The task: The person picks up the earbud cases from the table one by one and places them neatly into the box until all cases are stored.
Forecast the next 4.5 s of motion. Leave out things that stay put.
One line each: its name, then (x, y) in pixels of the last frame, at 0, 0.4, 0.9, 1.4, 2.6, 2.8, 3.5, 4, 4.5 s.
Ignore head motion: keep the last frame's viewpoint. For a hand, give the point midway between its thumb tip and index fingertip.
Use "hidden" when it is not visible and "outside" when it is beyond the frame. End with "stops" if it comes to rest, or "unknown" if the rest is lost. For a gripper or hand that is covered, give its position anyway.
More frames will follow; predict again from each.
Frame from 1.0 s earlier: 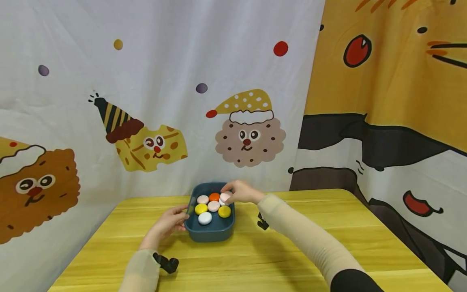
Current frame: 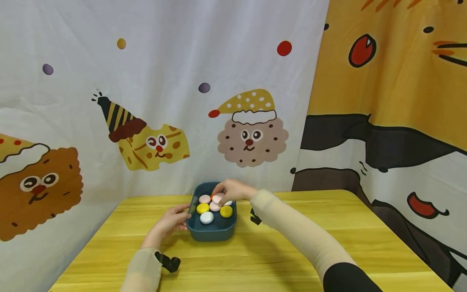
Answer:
pink round earbud case: (217, 199) (215, 200) (224, 225) stops
right hand: (216, 203) (214, 202) (219, 198) (234, 188) (247, 191) (248, 192) (244, 194) (242, 195) (243, 198)

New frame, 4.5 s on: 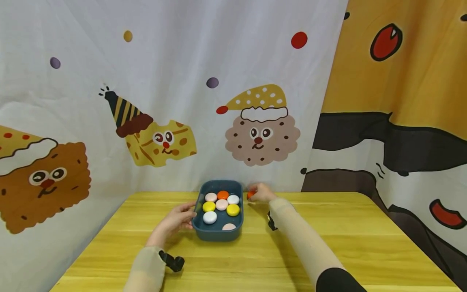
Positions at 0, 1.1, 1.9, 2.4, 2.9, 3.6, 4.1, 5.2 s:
orange round earbud case: (251, 195) (255, 193) (262, 186) (264, 186) (262, 189) (264, 192) (264, 188) (251, 186)
right hand: (250, 197) (254, 196) (262, 187) (264, 187) (261, 190) (263, 192) (263, 189) (250, 188)

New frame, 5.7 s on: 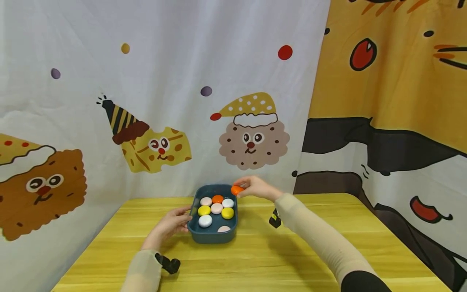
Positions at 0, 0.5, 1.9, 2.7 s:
orange round earbud case: (237, 190) (230, 193) (219, 205) (217, 208)
right hand: (235, 191) (228, 195) (217, 209) (216, 211)

